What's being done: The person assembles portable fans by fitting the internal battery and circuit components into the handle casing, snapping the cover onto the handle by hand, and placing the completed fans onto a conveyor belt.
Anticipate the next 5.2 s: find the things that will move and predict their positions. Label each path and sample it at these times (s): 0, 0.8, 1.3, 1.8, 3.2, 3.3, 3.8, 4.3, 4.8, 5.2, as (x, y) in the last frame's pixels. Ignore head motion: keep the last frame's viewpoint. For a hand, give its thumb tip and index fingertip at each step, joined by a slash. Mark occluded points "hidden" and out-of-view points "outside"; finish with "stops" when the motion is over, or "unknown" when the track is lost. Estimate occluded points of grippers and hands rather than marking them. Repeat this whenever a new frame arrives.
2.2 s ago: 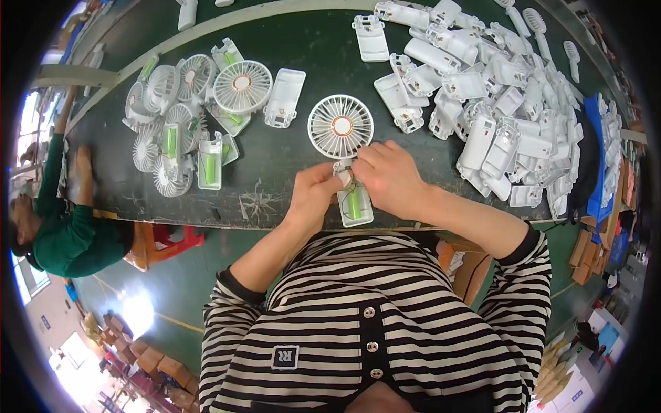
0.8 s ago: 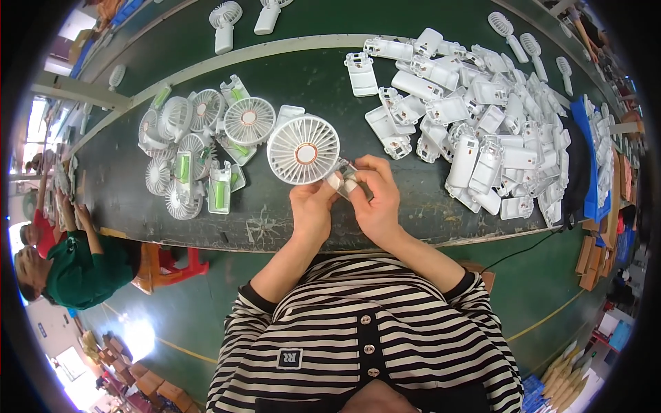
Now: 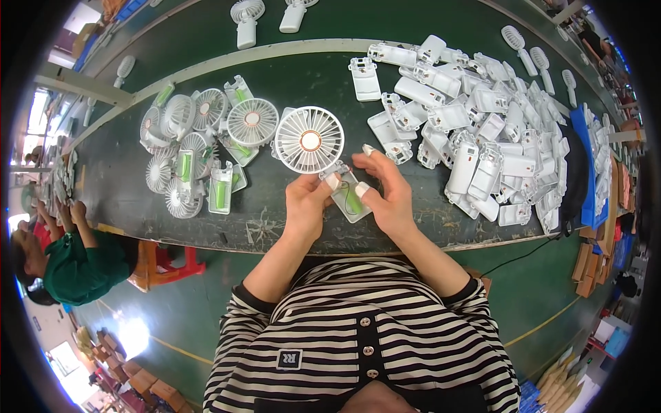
white handheld fan: (322, 158) (323, 161) (332, 169) (325, 181) (329, 186) (329, 186) (325, 186) (326, 184) (325, 183) (319, 181)
white handle cover: (365, 78) (365, 78) (365, 78) (365, 78) (379, 195) (380, 200) (353, 216) stops
left hand: (335, 176)/(339, 167) (336, 177)/(339, 170) (340, 187)/(343, 183) (334, 198)/(341, 194) (346, 198)/(353, 196) (345, 197)/(354, 196) (326, 183)/(349, 190) (332, 184)/(351, 191) (345, 190)/(355, 195) (339, 194)/(350, 186)
right hand: (364, 187)/(371, 152) (368, 199)/(366, 168) (375, 220)/(357, 209) (367, 228)/(345, 214) (378, 217)/(383, 179) (380, 221)/(387, 184) (358, 231)/(360, 198) (355, 230)/(360, 197) (353, 231)/(366, 200) (341, 227)/(346, 213)

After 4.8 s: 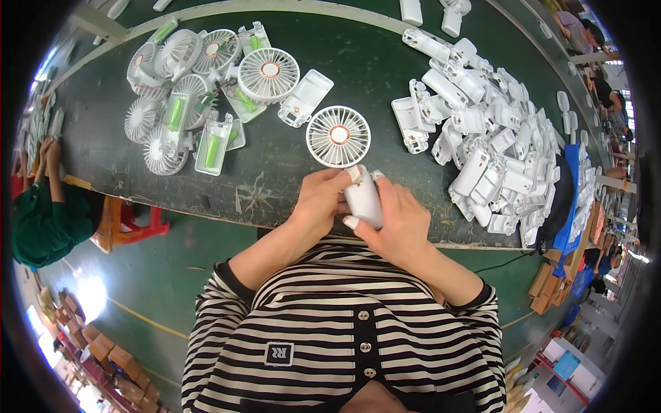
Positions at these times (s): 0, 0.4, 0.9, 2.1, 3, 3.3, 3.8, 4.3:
white handheld fan: (346, 159) (343, 156) (348, 157) outside (484, 34) stops
white handle cover: (365, 198) (360, 198) (355, 199) outside (418, 6) stops
round white fan head: (268, 74) (268, 74) (268, 74) (268, 74) (255, 111) (378, 168) (409, 164) (415, 166)
handle casing with green battery: (214, 146) (214, 146) (214, 146) (214, 146) (214, 146) (262, 168) (296, 185) (326, 205)
left hand: (357, 169)/(362, 176) (354, 172)/(362, 166) (353, 175)/(360, 163) (325, 180)/(328, 170) (325, 180)/(325, 172) (329, 226)/(330, 216) (290, 188)/(312, 163) (315, 169)/(347, 182)
right hand: (359, 214)/(379, 184) (347, 208)/(350, 193) (347, 206)/(347, 185) (399, 6)/outside (262, 121)/(270, 66) (379, 173)/(393, 121) (412, 169)/(433, 122) (427, 166)/(432, 115)

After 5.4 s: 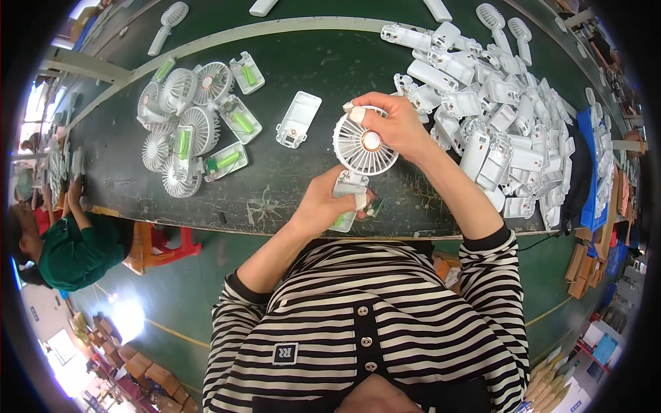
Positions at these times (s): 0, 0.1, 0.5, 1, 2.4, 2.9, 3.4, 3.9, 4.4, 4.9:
round white fan head: (367, 139) (363, 140) (334, 121) (329, 116) (334, 117) (339, 124) (338, 126) (340, 127) (339, 133) (339, 133)
handle casing with green battery: (346, 203) (344, 204) (329, 198) (322, 184) (352, 184) (354, 190) (351, 191) (354, 192) (354, 199) (355, 201)
left hand: (363, 190)/(366, 179) (362, 183)/(364, 178) (337, 157)/(346, 165) (320, 145)/(333, 145) (338, 153)/(352, 151) (334, 152)/(353, 149) (332, 152)/(350, 148) (334, 156)/(352, 153) (342, 172)/(351, 171) (346, 176)/(352, 174)
right hand: (356, 115)/(349, 111) (354, 115)/(348, 110) (373, 126)/(372, 107) (345, 179)/(339, 161) (364, 182)/(364, 178) (374, 164)/(366, 159) (373, 162)/(366, 159) (369, 172)/(362, 164) (363, 187)/(362, 178) (364, 183)/(363, 175)

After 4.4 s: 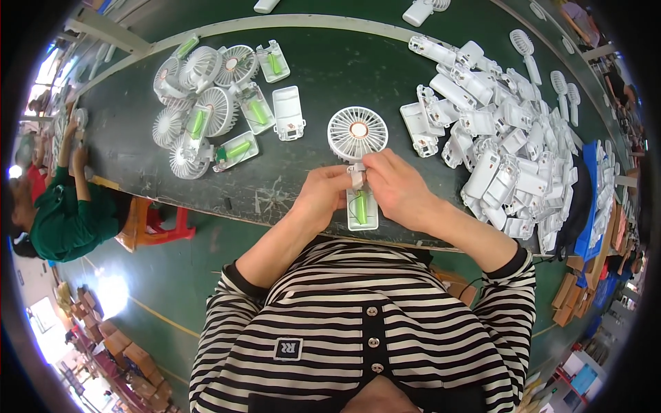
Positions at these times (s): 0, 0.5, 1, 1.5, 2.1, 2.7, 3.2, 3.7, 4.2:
round white fan head: (357, 134) (357, 135) (357, 135) (357, 132) (330, 117) (321, 112) (266, 159) (243, 171) hidden
handle casing with green battery: (362, 201) (363, 202) (361, 201) (362, 201) (362, 173) (353, 172) (304, 216) (286, 220) hidden
white handle cover: (288, 113) (288, 113) (288, 113) (288, 113) (288, 113) (288, 113) (288, 113) (290, 126) (379, 162)
left hand: (356, 173)/(364, 173) (359, 178)/(364, 176) (358, 175)/(363, 178) (360, 171)/(365, 171) (352, 155)/(354, 147) (340, 150)/(343, 143) (289, 194)/(294, 187) (269, 202)/(276, 196) unknown
right hand: (375, 190)/(375, 181) (377, 186)/(376, 179) (375, 184)/(375, 181) (378, 180)/(376, 175) (356, 174)/(373, 138) (369, 179)/(375, 141) (332, 202)/(307, 190) (310, 122)/(292, 109) (383, 185)/(388, 147)

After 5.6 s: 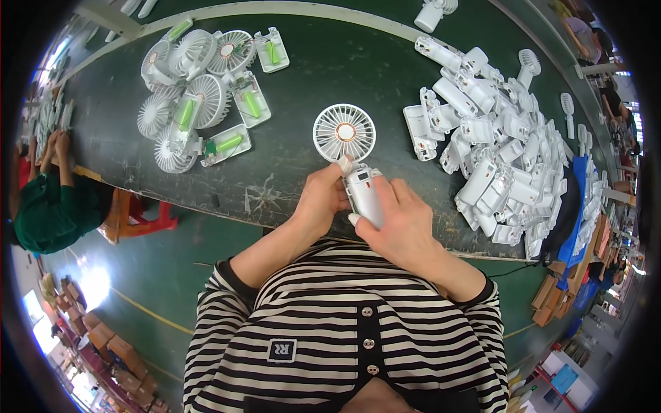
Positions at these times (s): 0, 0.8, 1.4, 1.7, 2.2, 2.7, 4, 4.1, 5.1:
round white fan head: (344, 133) (345, 132) (343, 133) (341, 134) (329, 128) (330, 108) outside stops
handle casing with green battery: (360, 197) (360, 195) (361, 197) (363, 198) (354, 192) (360, 179) (422, 13) stops
white handle cover: (365, 197) (361, 195) (363, 196) (364, 197) (357, 191) (363, 179) (422, 13) stops
round white fan head: (210, 100) (210, 100) (210, 100) (210, 100) (210, 100) (210, 100) (210, 100) (210, 100) (298, 144)
handle casing with green battery: (250, 100) (250, 100) (250, 100) (250, 100) (250, 100) (250, 100) (250, 100) (250, 100) (324, 229)
left hand: (345, 156)/(361, 168) (357, 165)/(366, 171) (360, 166)/(366, 170) (357, 167)/(363, 170) (352, 167)/(360, 167) (370, 168)/(374, 153) (284, 172)/(288, 155) (287, 171)/(291, 156) (330, 224)/(336, 207)
right hand: (366, 218)/(378, 177) (357, 210)/(372, 172) (356, 214)/(374, 172) (357, 228)/(383, 182) (348, 200)/(343, 189) (357, 189)/(354, 176) (259, 70)/(246, 50) (262, 67)/(252, 52) (308, 151)/(321, 100)

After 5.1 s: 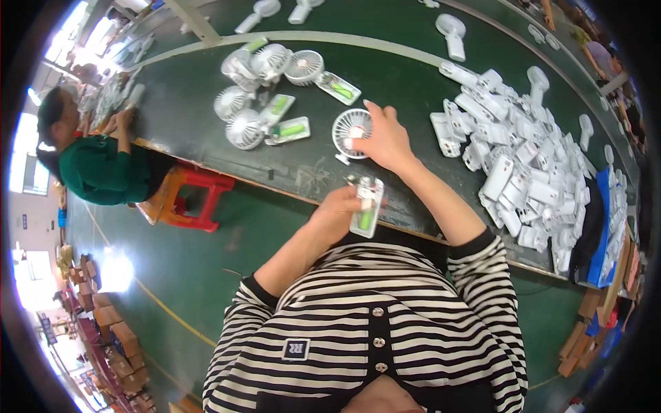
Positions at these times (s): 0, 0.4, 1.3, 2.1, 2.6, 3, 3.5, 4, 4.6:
round white fan head: (354, 133) (399, 127) (381, 151) (379, 143) (425, 159) (404, 122) stops
handle casing with green battery: (367, 208) (374, 215) (360, 209) (355, 201) (379, 204) (401, 169) stops
left hand: (372, 203)/(379, 194) (345, 177)/(391, 195) (372, 189)/(377, 189) (365, 168)/(376, 177) (397, 185)/(402, 192) (397, 152)/(406, 156) (394, 151)/(404, 158) (396, 140)/(409, 148) (397, 144)/(409, 150)
right hand: (361, 146)/(373, 109) (406, 135)/(420, 94) (381, 164)/(390, 128) (378, 202)/(373, 183) (412, 206)/(411, 200) (416, 179)/(417, 171) (414, 172)/(415, 162) (424, 158)/(421, 150) (423, 160)/(420, 152)

